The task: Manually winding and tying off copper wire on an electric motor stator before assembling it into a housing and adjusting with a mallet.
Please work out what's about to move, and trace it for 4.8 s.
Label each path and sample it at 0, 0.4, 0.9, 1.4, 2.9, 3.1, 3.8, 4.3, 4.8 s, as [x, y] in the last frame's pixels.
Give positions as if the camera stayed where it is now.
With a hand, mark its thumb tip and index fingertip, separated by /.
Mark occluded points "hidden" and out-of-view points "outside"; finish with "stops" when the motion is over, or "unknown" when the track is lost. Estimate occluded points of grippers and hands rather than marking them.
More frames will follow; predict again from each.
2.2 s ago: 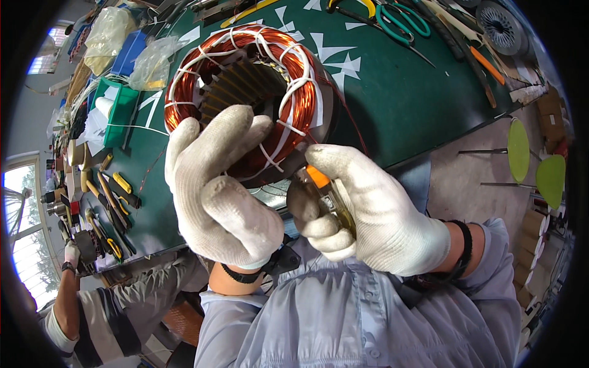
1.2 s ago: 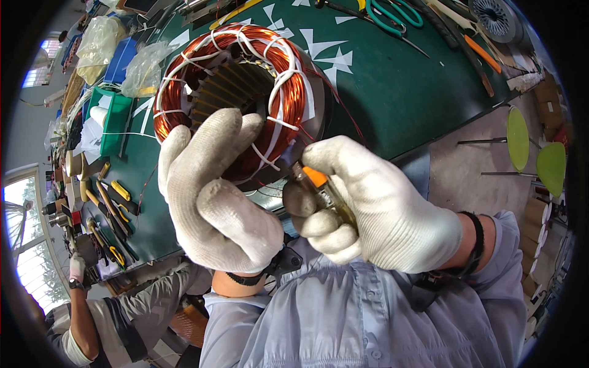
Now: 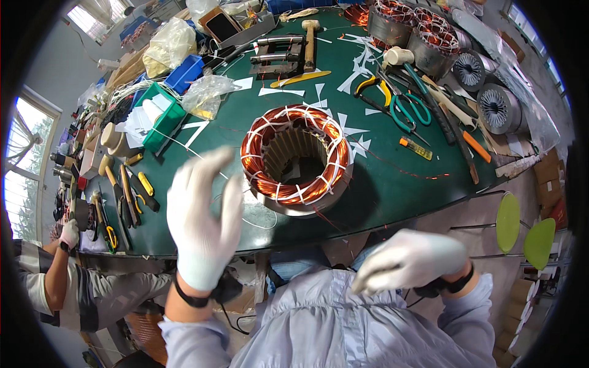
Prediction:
copper-wound stator: [296, 161] [296, 161] [296, 161] [296, 161] [296, 161] [296, 161] [296, 161] [298, 158] [266, 148]
left hand: [231, 184]/[224, 163] [259, 131]/[249, 125] [269, 141]/[257, 135] [268, 130]/[258, 127] [284, 122]/[308, 119] [305, 107]/[315, 82] [144, 249]/[138, 210] [306, 205]/[277, 191] [304, 168]/[278, 174]
right hand: [368, 278]/[354, 275] [287, 118]/[280, 106] [287, 121]/[289, 116] [284, 116]/[290, 107] [344, 37]/[333, 33] [349, 0]/[328, 0] [370, 189]/[354, 175] [348, 188]/[334, 176] [334, 148]/[329, 130]

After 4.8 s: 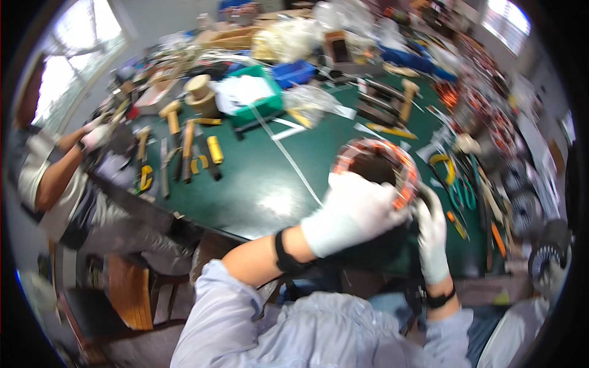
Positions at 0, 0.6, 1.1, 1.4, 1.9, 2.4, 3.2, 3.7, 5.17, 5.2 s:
copper-wound stator: [377, 179] [394, 186] [405, 182] [388, 187] [303, 184] [281, 169] [280, 166] [333, 193] [425, 221] [421, 219]
black round turntable disc: hidden [368, 215] [368, 215] [368, 215] [368, 215] [368, 215] [412, 176] [426, 149] stops
bare steel stator core: hidden hidden hidden [425, 129] [425, 129] [361, 115] [306, 104] stops
white lacing cord: [293, 164] [278, 180] [233, 148] stops
left hand: [408, 209]/[385, 205] [263, 193]/[258, 176] [389, 225]/[401, 192] [384, 226]/[376, 208] [277, 207]/[276, 200] [241, 176]/[253, 169] [252, 176]/[260, 168] [347, 223]/[339, 219] [385, 255]/[381, 214] [390, 248]/[386, 208]
right hand: [422, 204]/[421, 189] [421, 233]/[418, 218] [421, 224]/[411, 215] [420, 219]/[411, 207] [389, 186]/[386, 164] [379, 153]/[392, 121] [402, 212]/[392, 193] [395, 208]/[389, 185] [402, 274]/[412, 251] [398, 278]/[405, 258]

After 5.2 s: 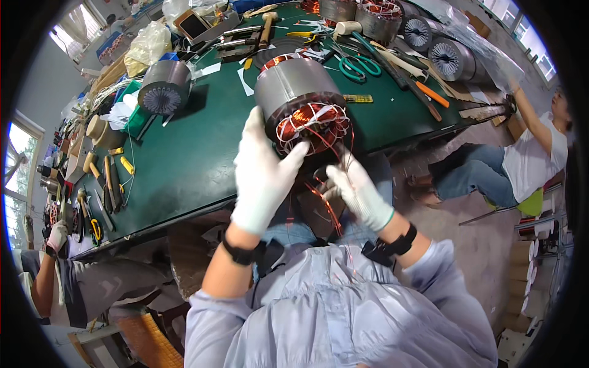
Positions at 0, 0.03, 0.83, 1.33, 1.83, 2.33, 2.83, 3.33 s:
flat black-wrapped wooden stick: [419, 94] [419, 94] [419, 94] [419, 94] [419, 94] [419, 94] [409, 69] [242, 206]
left hand: [287, 156]/[250, 120] [289, 147]/[252, 113] [319, 235]/[316, 240] [276, 167]/[269, 125] [217, 153]/[232, 137] [111, 227]/[100, 216] [312, 216]/[323, 183] [252, 230]/[254, 218]
right hand: [330, 168]/[329, 144] [328, 174]/[326, 154] [299, 167]/[281, 182] [371, 249]/[367, 243] [314, 207]/[299, 194] [434, 139]/[430, 133] [421, 114]/[417, 91] [387, 70]/[390, 58]

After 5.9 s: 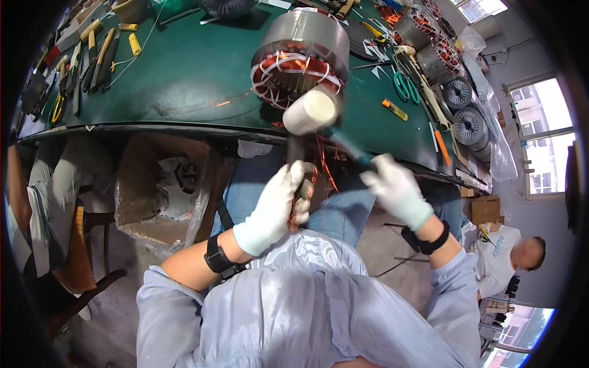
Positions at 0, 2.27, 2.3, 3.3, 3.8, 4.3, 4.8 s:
copper-wound stator: [302, 57] [367, 97] [360, 92] stops
flat black-wrapped wooden stick: [296, 161] [365, 97] [351, 94] [330, 118] [345, 97] [339, 89] [284, 65]
white mallet with teal handle: [331, 132] hidden hidden [409, 81] stops
left hand: [300, 162]/[310, 171] [377, 144]/[361, 155] [366, 137]/[351, 153] [314, 133]/[310, 89] [326, 131]/[317, 90] [330, 124]/[318, 82] [290, 112]/[284, 85]
right hand: [367, 179]/[375, 167] [401, 67]/[387, 62] [409, 70]/[396, 62] [418, 93]/[419, 82] unknown

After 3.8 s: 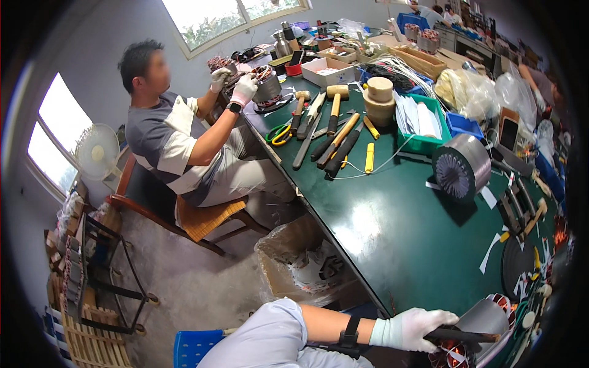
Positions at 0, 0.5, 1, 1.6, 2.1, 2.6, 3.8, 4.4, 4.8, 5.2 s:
flat black-wrapped wooden stick: [463, 336] [465, 328] [450, 295] [402, 365] [382, 363] [401, 348] [398, 322] [341, 300] [381, 297] [347, 305]
cream mallet with taped wooden handle: hidden hidden hidden outside outside [485, 367] [422, 342] outside hidden outside
left hand: [430, 348]/[455, 316] [437, 346]/[460, 312] [421, 329]/[438, 304] outside outside [391, 358]/[390, 364] [390, 333]/[390, 341] [324, 321]/[329, 322] [375, 310]/[378, 315] [332, 316]/[331, 318]

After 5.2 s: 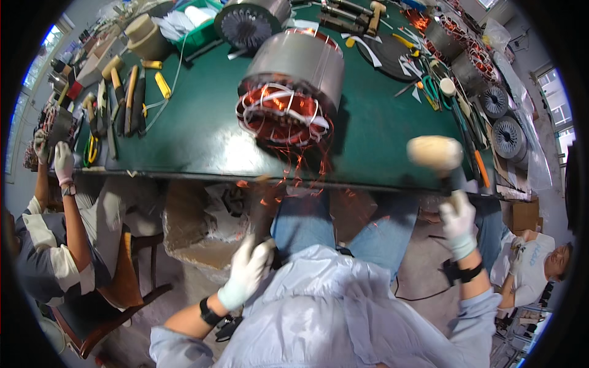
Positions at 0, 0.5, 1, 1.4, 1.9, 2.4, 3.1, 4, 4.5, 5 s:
copper-wound stator: [293, 87] [288, 77] [342, 74] [397, 87] [397, 87] [397, 87] [397, 87] [347, 89] [410, 120] [410, 120]
flat black-wrapped wooden stick: [260, 216] [206, 93] outside [136, 134] [349, 183] [350, 178] [335, 180] [426, 103] [354, 188] [372, 207]
cream mallet with taped wooden handle: [444, 173] [465, 115] [465, 115] [459, 107] [466, 152] [408, 184] [378, 184] [375, 33] [508, 109] [412, 198]
left hand: [259, 239]/[264, 239] [203, 80]/[226, 98] [309, 10]/[296, 9] [176, 150]/[190, 129] [347, 214]/[351, 214] [353, 205]/[356, 210] [344, 198]/[346, 204] [425, 153]/[410, 138] [367, 228]/[360, 203] [376, 214]/[379, 225]
right hand: [443, 202]/[446, 191] [314, 39]/[299, 55] [305, 139]/[307, 131] [457, 145]/[461, 134] [451, 181]/[451, 175] [424, 228]/[422, 218] [403, 232]/[401, 224] [380, 60]/[368, 61] [467, 146]/[460, 141] [416, 246]/[416, 232]

